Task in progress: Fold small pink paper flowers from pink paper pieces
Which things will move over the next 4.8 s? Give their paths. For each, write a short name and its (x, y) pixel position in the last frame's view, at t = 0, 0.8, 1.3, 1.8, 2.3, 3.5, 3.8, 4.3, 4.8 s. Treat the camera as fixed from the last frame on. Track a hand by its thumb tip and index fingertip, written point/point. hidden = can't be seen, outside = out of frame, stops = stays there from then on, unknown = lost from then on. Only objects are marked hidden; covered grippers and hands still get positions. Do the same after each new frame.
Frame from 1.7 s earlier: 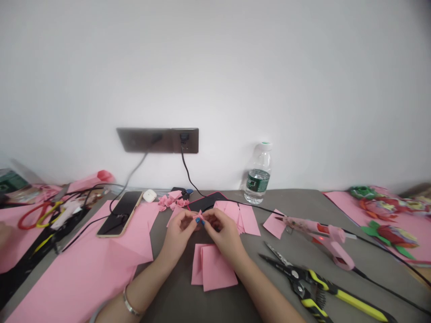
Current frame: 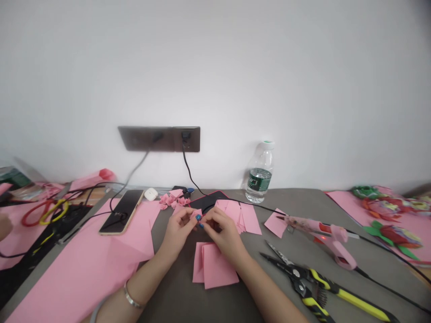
right hand: (204, 223)/(202, 227) (203, 218)/(209, 222) (204, 215)/(207, 222) (205, 215)/(206, 222) (204, 218)/(207, 226) (208, 211)/(209, 218) (208, 213)/(208, 214) (204, 222)/(202, 216) (206, 222)/(200, 219)

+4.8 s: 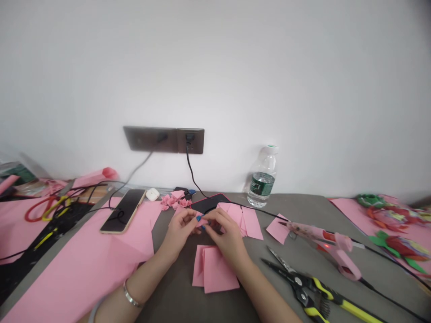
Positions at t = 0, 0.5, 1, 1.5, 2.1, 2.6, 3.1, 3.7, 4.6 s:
right hand: (207, 224)/(202, 221) (208, 222)/(203, 222) (210, 221)/(208, 225) (212, 221)/(209, 224) (209, 220)/(207, 220) (206, 220)/(207, 226) (205, 219)/(206, 226) (206, 220)/(211, 227) (207, 219)/(211, 227)

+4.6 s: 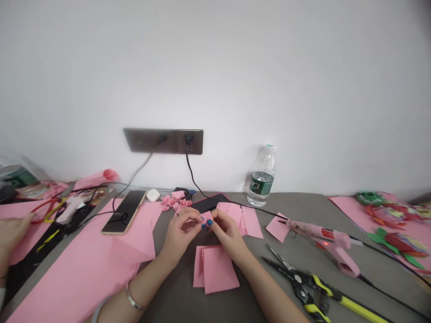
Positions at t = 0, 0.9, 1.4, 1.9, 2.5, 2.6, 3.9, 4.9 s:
small folded pink paper piece: (206, 218) (204, 219) (205, 220) (205, 221) (206, 221) (206, 221) (202, 223) (202, 228)
left hand: (201, 222)/(203, 223) (200, 217)/(195, 218) (202, 218)/(197, 215) (203, 218)/(199, 217) (203, 218)/(201, 216) (203, 218)/(202, 217) (205, 218)/(200, 225) (207, 220)/(203, 230)
right hand: (207, 219)/(211, 226) (205, 220)/(209, 228) (205, 219)/(207, 227) (205, 219)/(206, 226) (208, 217)/(207, 225) (208, 217)/(207, 225) (209, 223)/(205, 228) (208, 227)/(201, 231)

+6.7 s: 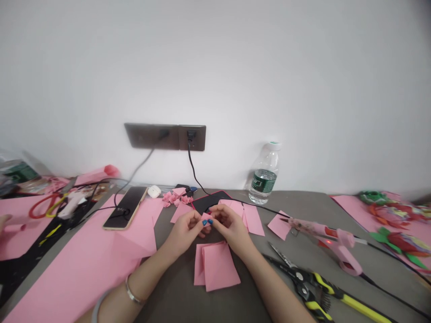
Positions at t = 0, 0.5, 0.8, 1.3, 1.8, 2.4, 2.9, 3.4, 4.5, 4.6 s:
left hand: (211, 220)/(203, 226) (209, 221)/(203, 226) (205, 214)/(208, 218) (210, 220)/(207, 221) (210, 219)/(211, 219) (211, 222)/(210, 217) (208, 218)/(210, 219) (207, 216)/(207, 221) (212, 221)/(209, 222) (212, 222)/(209, 221)
right hand: (208, 218)/(210, 213) (208, 218)/(208, 222) (214, 217)/(209, 219) (217, 216)/(209, 212) (211, 218)/(207, 217) (212, 218)/(203, 216) (214, 217)/(206, 220) (216, 219)/(208, 223) (211, 214)/(212, 219) (210, 213)/(212, 219)

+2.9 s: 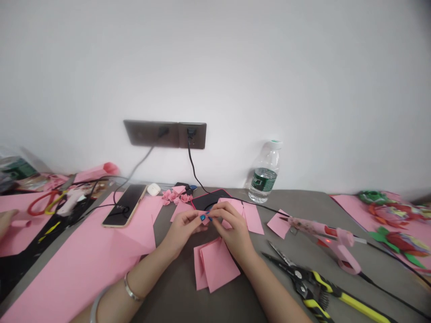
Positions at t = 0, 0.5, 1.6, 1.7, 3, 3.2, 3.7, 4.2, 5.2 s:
right hand: (213, 216)/(206, 218) (215, 217)/(207, 222) (210, 212)/(212, 217) (210, 212)/(212, 217) (208, 215)/(211, 217) (209, 214)/(211, 217) (208, 215)/(211, 216) (210, 214)/(213, 210) (211, 212)/(212, 215)

